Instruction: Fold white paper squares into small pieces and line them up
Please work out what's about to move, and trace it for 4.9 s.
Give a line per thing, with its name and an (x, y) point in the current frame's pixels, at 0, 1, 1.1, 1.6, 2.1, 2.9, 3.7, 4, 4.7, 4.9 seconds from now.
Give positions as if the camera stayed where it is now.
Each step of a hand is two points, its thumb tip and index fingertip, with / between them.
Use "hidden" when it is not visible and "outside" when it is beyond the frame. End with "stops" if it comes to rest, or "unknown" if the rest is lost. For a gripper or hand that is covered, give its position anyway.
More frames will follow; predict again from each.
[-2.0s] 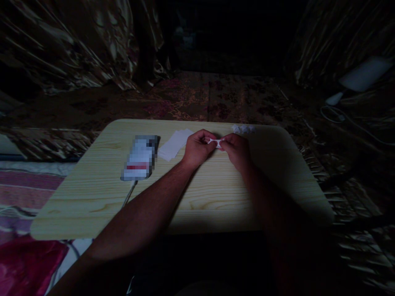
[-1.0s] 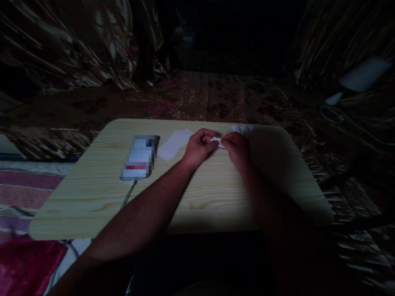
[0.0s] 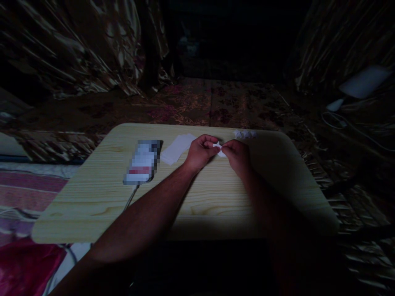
right hand: (222, 148)/(222, 149) (223, 147)/(222, 149) (223, 147)/(222, 149) (222, 147)/(222, 149) (223, 146)/(223, 147) (225, 142)/(223, 142) (226, 142)/(226, 139) (221, 146)/(224, 146) stops

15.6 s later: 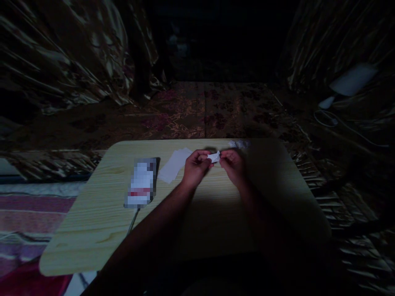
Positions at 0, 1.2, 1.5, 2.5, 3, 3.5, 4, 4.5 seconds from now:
small folded white paper piece: (214, 157) (215, 159) (216, 159) (256, 143) stops
left hand: (213, 159)/(209, 154) (213, 160)/(211, 154) (212, 160)/(210, 153) (217, 162)/(217, 160) stops
right hand: (219, 160)/(221, 155) (215, 164)/(216, 155) (216, 164)/(215, 156) (254, 145)/(259, 144) (260, 143)/(262, 142) (261, 145)/(262, 143) (260, 144)/(261, 142) (257, 143)/(261, 142)

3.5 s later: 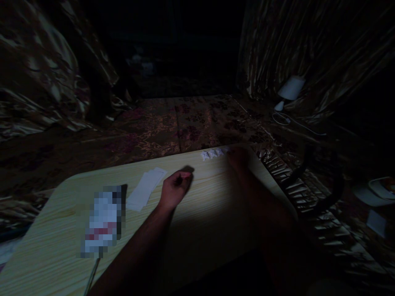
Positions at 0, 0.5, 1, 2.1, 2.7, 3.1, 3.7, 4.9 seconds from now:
white paper square: (147, 185) (147, 185) (147, 185) (147, 185) (153, 183) (156, 180) stops
left hand: (189, 177)/(189, 176) (190, 177)/(190, 175) (190, 177)/(190, 175) (190, 179)/(191, 177) (148, 190)/(146, 182) (147, 190)/(139, 182) (149, 189)/(141, 183) (148, 190)/(145, 182)
right hand: (230, 152)/(231, 150) (229, 152)/(230, 150) (226, 151)/(230, 150) (224, 162)/(221, 162) (207, 176)/(206, 181) stops

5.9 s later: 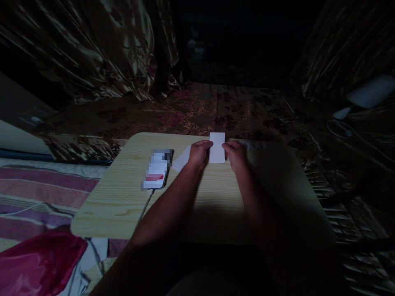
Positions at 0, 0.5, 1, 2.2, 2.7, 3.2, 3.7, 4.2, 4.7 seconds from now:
white paper square: (217, 147) (218, 149) (217, 152) (213, 156) (217, 151) (218, 151) (217, 149) stops
left hand: (213, 143)/(212, 142) (213, 141)/(212, 141) (213, 143)/(212, 137) (212, 140)/(209, 140) (218, 144)/(214, 143) (221, 146)/(219, 147) (217, 144)/(215, 147) (213, 140)/(212, 143) (213, 140)/(212, 143)
right hand: (223, 144)/(224, 147) (222, 144)/(223, 145) (220, 145)/(222, 146) (213, 151)/(215, 145) (219, 144)/(221, 141) (220, 143)/(222, 141) (220, 144)/(221, 142) stops

